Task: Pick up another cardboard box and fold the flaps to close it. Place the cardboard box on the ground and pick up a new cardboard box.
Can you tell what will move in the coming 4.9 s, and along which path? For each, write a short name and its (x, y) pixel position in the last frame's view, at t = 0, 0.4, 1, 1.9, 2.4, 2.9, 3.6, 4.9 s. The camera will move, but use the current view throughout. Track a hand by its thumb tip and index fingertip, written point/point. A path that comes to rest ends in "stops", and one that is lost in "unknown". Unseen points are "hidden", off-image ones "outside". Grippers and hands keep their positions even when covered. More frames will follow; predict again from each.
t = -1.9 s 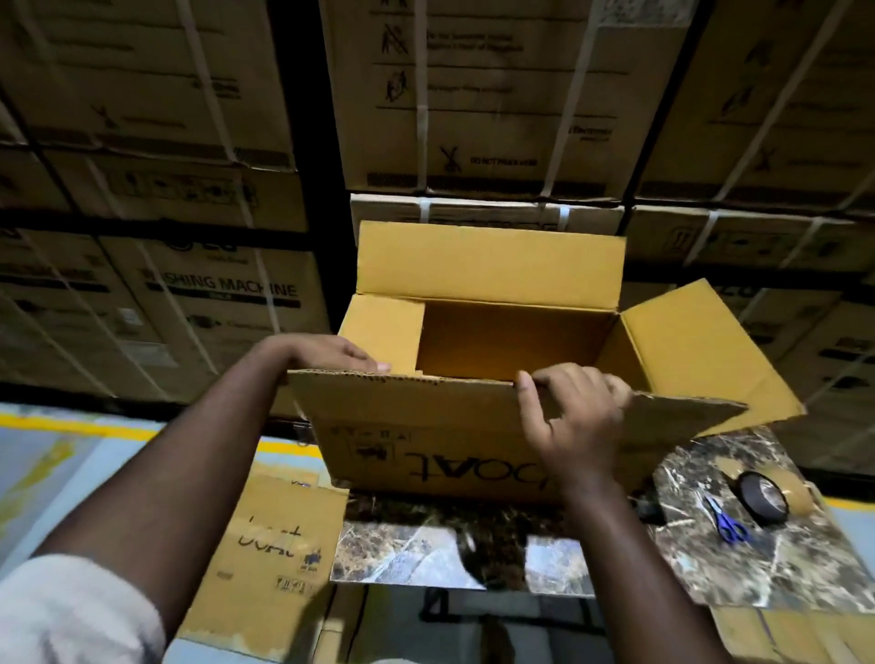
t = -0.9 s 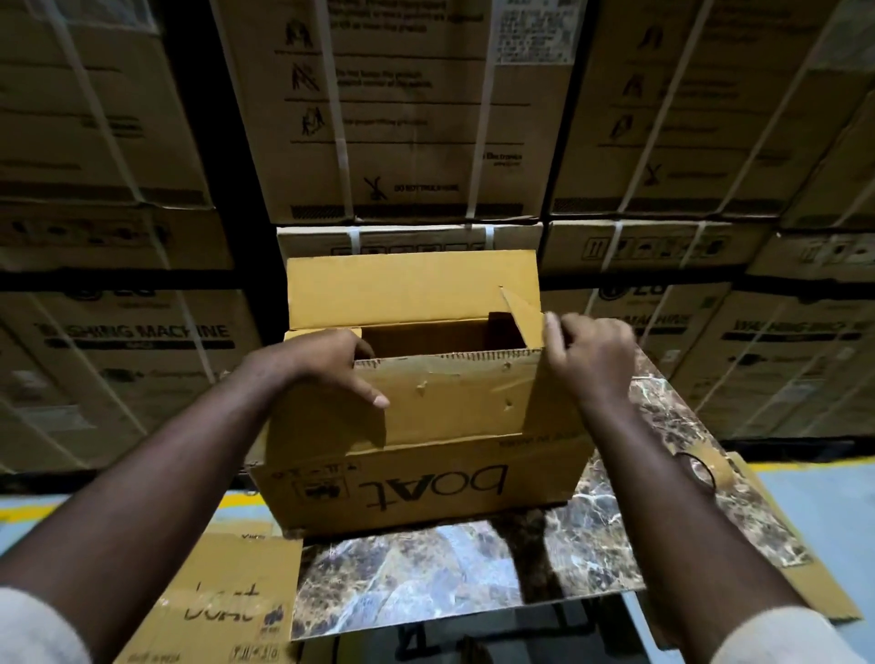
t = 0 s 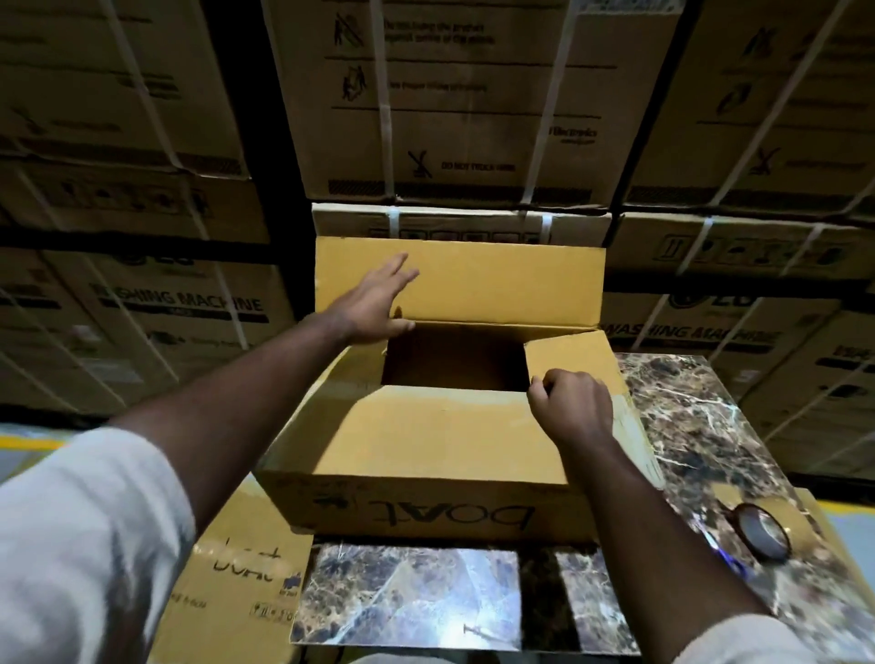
boAt cardboard box: (458, 404) (454, 409) (459, 422) (455, 429) (455, 438) (595, 420) outside (874, 578)
left hand: (412, 325)/(415, 265) (411, 306)/(411, 236) (431, 381)/(418, 372) (428, 363)/(369, 345) (429, 377)/(386, 379) (643, 386)/(563, 338) outside unknown
right hand: (538, 379)/(548, 399) (543, 381)/(549, 399) (524, 387)/(530, 401) (499, 430)/(554, 439) (535, 415)/(601, 383) (776, 438)/(807, 389) outside outside

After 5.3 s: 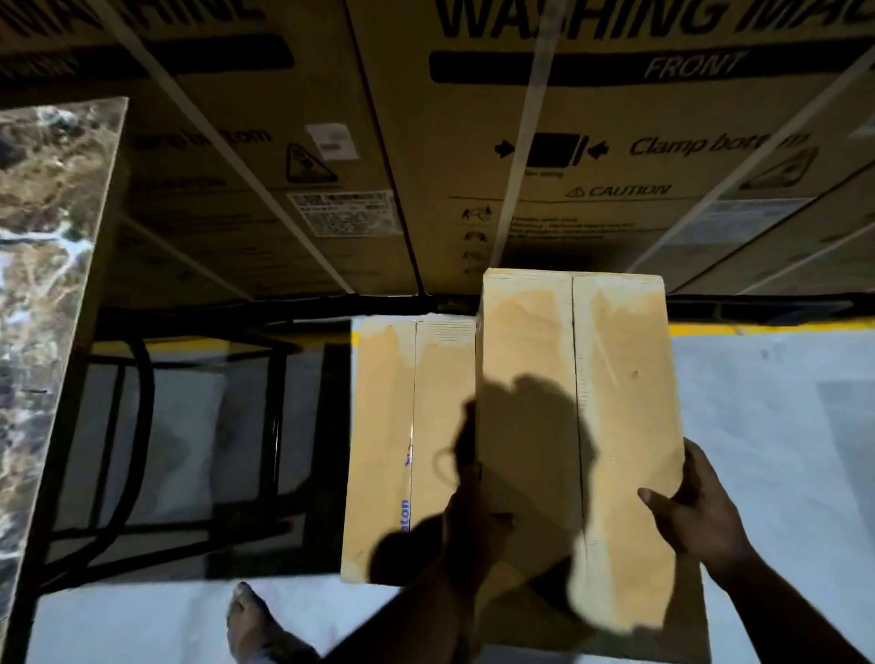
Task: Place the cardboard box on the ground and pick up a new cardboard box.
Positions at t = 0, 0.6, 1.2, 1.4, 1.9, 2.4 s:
boAt cardboard box: (581, 459) (593, 461) (575, 445) (568, 433) stops
right hand: (642, 495)/(661, 446) (654, 491)/(674, 443) (581, 518)/(589, 464) (473, 562)/(471, 516) unknown

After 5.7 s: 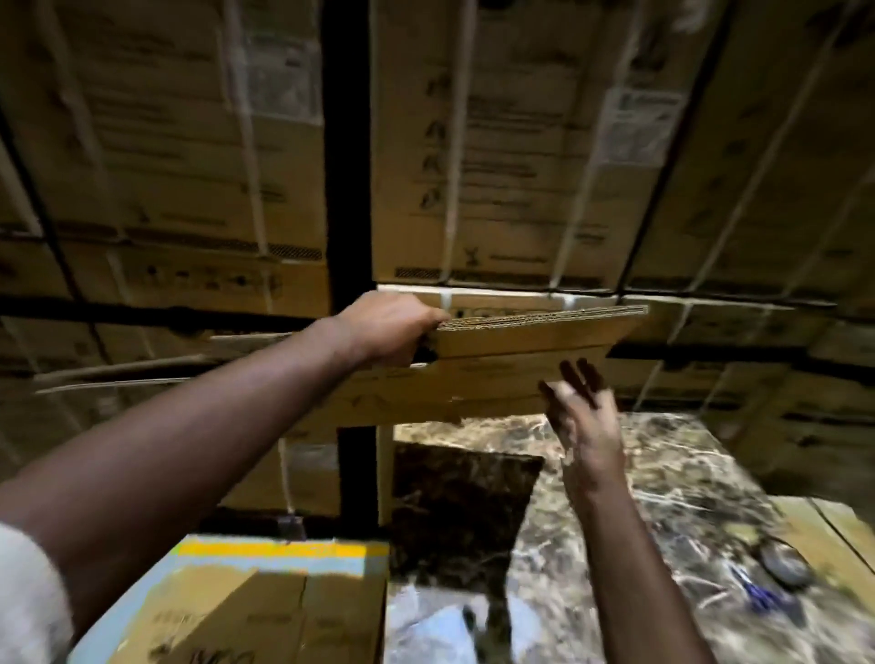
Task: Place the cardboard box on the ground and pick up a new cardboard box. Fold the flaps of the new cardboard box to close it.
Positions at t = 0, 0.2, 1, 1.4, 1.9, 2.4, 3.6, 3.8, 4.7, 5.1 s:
boAt cardboard box with torn flap surface: (424, 372) (525, 384) (541, 394) (575, 383) (545, 392) (541, 386) (579, 415) (572, 416) (607, 433) (602, 432)
left hand: (435, 345)/(445, 328) (542, 348)/(549, 339) (599, 370)/(619, 367) (608, 351)/(621, 335) (544, 358)/(517, 341) (496, 350)/(475, 356) (473, 345)/(459, 335) (474, 352)/(462, 341) (504, 373)/(487, 360) (516, 380)/(494, 342)
right hand: (558, 382)/(574, 361) (562, 399)/(598, 338) (624, 375)/(643, 354) (615, 394)/(616, 368) (572, 407)/(582, 361) (543, 406)/(544, 384) (608, 379)/(613, 365) (578, 371)/(570, 316) (641, 428)/(644, 426) (701, 407)/(715, 382)

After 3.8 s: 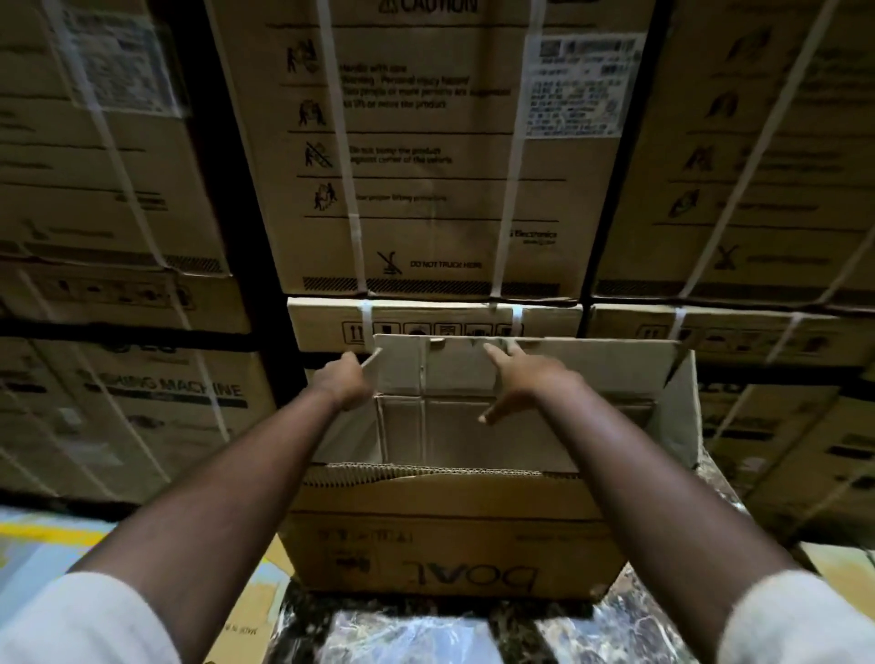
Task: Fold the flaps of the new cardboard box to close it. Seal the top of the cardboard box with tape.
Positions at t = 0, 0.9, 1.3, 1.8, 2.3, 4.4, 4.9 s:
boAt cardboard box with torn flap surface: (479, 472) (522, 497) (509, 498) (501, 496) (498, 495) (473, 489) (478, 493)
roll of brown packing tape: hidden hidden hidden hidden hidden (776, 661) (779, 640)
left hand: (360, 388)/(352, 372) (414, 409)/(401, 390) (426, 419)/(408, 368) (418, 475)/(425, 404) (420, 436)/(409, 415) (601, 468)/(585, 436) (599, 467)/(586, 435)
right hand: (479, 419)/(487, 341) (546, 506)/(565, 495) (642, 476)/(670, 439) (598, 455)/(610, 455) (527, 490)/(552, 490) (731, 599)/(760, 625) unknown

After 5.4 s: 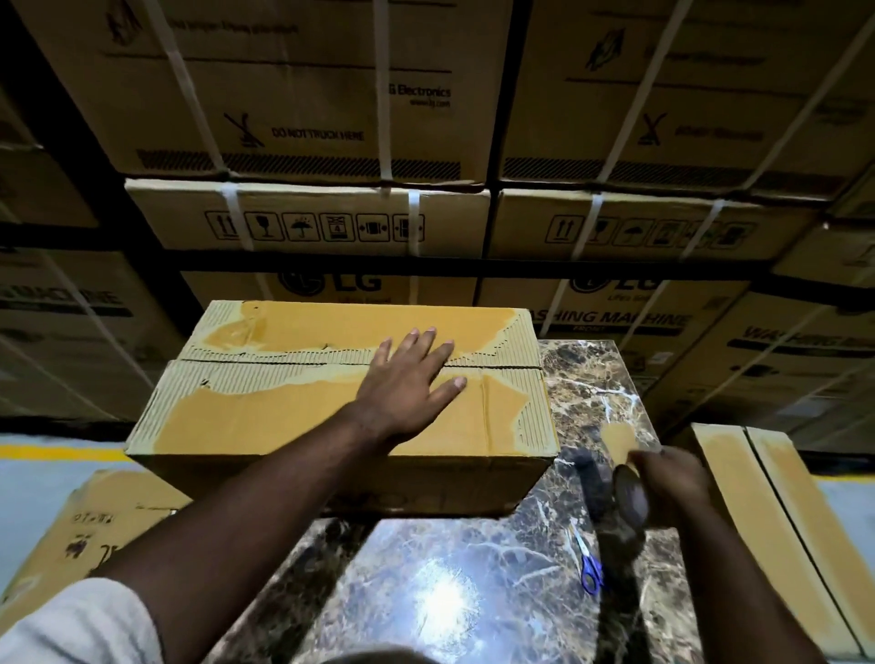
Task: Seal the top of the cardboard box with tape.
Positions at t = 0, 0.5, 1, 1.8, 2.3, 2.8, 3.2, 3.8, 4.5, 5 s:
roll of brown packing tape: (640, 493) (368, 357) (264, 358) (250, 348) (248, 351) (265, 348) (265, 349) (252, 346) (306, 348) (344, 351)
left hand: (458, 375)/(448, 336) (256, 346)/(247, 321) (201, 337)/(211, 332) (181, 330)/(191, 335) (161, 341)/(177, 343) (161, 353)/(178, 350) (172, 359)/(184, 355) (174, 337)/(183, 313) (271, 379)/(249, 326) (324, 383)/(296, 327)
right hand: (627, 455)/(633, 469) (341, 315)/(337, 320) (217, 324)/(235, 337) (249, 374)/(264, 338) (234, 377)/(262, 330) (269, 364)/(271, 324) (266, 367)/(268, 319) (269, 367)/(286, 315) (324, 356)/(318, 300) (367, 363)/(355, 313)

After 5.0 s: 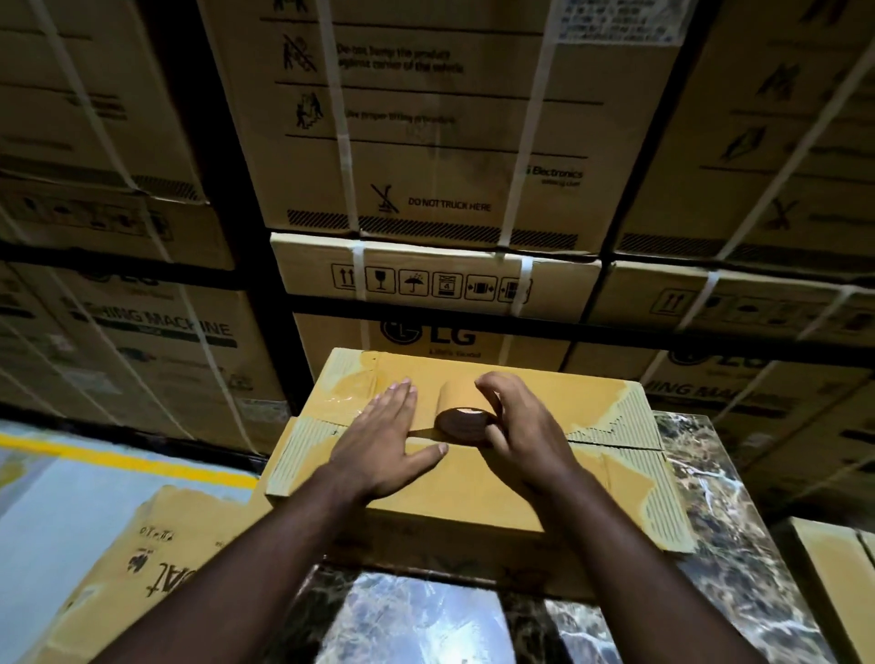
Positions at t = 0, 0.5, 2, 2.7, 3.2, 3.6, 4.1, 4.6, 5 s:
roll of brown packing tape: (466, 412) (524, 416) (616, 430) (679, 475) (674, 479) (684, 476) (690, 481) stops
left hand: (445, 443)/(415, 382) (482, 448)/(448, 387) (637, 475)/(585, 406) (723, 478)/(667, 415) (703, 460)/(666, 421) (693, 434)/(656, 390) (662, 469)/(619, 420) stops
right hand: (486, 426)/(482, 376) (545, 425)/(530, 379) (660, 454)/(648, 392) (722, 480)/(700, 440) (695, 468)/(708, 440) (718, 465)/(718, 435) (673, 480)/(677, 444) (690, 650)/(705, 648) outside

